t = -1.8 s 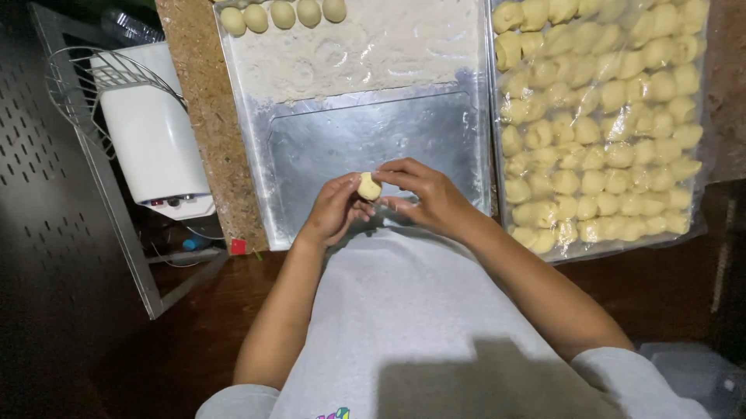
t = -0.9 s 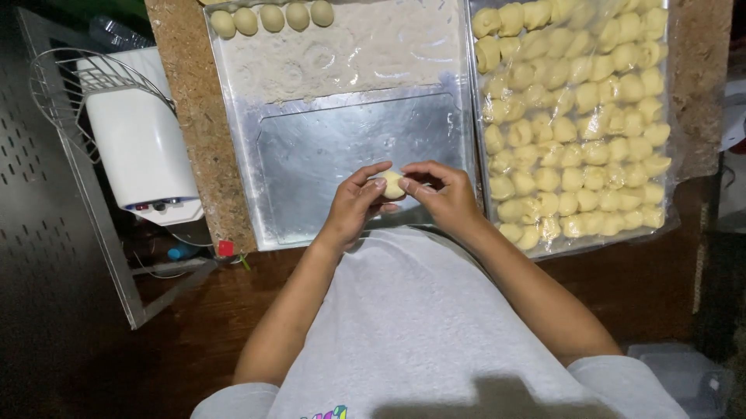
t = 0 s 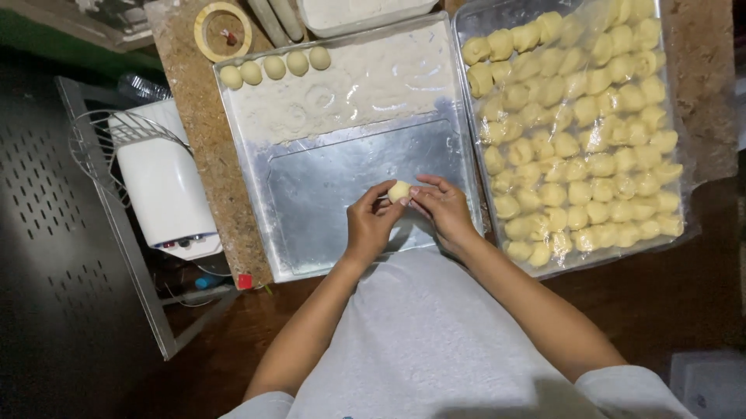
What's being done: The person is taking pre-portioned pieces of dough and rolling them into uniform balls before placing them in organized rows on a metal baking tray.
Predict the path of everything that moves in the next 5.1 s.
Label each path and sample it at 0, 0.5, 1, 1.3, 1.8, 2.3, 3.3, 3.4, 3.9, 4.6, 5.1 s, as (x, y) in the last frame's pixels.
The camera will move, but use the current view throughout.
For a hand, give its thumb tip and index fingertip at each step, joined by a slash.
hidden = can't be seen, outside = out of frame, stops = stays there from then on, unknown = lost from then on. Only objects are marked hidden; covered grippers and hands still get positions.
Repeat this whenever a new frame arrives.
smooth round dough ball: (399, 192) (383, 112) (347, 57) (340, 60) stops
clear plastic sheet: (579, 140) (579, 140) (579, 140) (587, 139) (592, 138) (619, 130) stops
yellow dough piece: hidden hidden hidden outside outside (551, 39) (398, 159) (394, 173) (381, 174) (378, 182) (385, 178)
left hand: (407, 201)/(395, 182) (387, 114)/(383, 91) (352, 56)/(350, 34) (383, 98)/(369, 66) (394, 145)/(386, 120) (389, 162)/(379, 139) (424, 116)/(430, 130) (412, 131)/(418, 147) (391, 132)/(398, 145) (385, 140)/(393, 152) (394, 138)/(401, 149)
right hand: (414, 189)/(417, 178) (430, 141)/(434, 124) (453, 125)/(454, 100) outside (666, 5)/outside outside outside outside outside outside outside

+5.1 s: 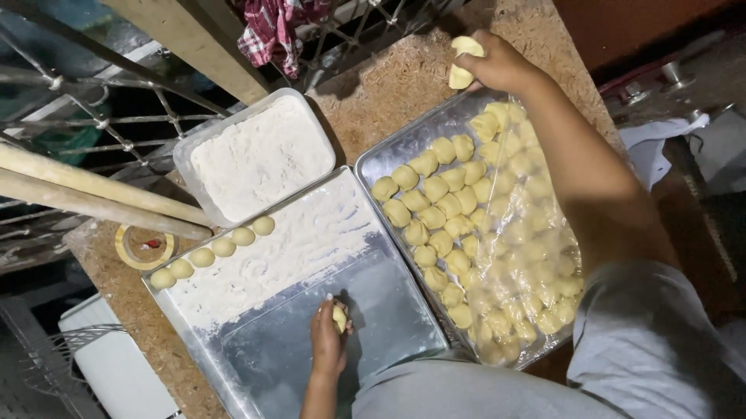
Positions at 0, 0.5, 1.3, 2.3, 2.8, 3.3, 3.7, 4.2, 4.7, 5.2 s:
clear plastic sheet: (530, 239) (530, 239) (525, 250) (496, 243) stops
yellow dough piece: (339, 317) (279, 358) (292, 354) (287, 346) (284, 343) (283, 341) hidden hidden hidden hidden
yellow dough piece: (464, 62) (369, 308) (357, 348) hidden hidden hidden hidden hidden hidden hidden
left hand: (330, 300)/(340, 308) (312, 355)/(275, 346) (307, 394)/(270, 376) (283, 361)/(265, 343) (289, 357)/(273, 346) (284, 353)/(265, 344) (290, 349)/(278, 339) (285, 350)/(278, 341) (289, 375)/(287, 368) (311, 370)/(309, 363)
right hand: (455, 61)/(461, 50) (372, 324)/(358, 310) (468, 288)/(519, 288) (338, 344)/(330, 322) (348, 327)/(345, 315) (346, 321)/(344, 312) (343, 327)/(339, 318) (345, 337)/(337, 331) (364, 352)/(355, 341) (346, 351)/(336, 345)

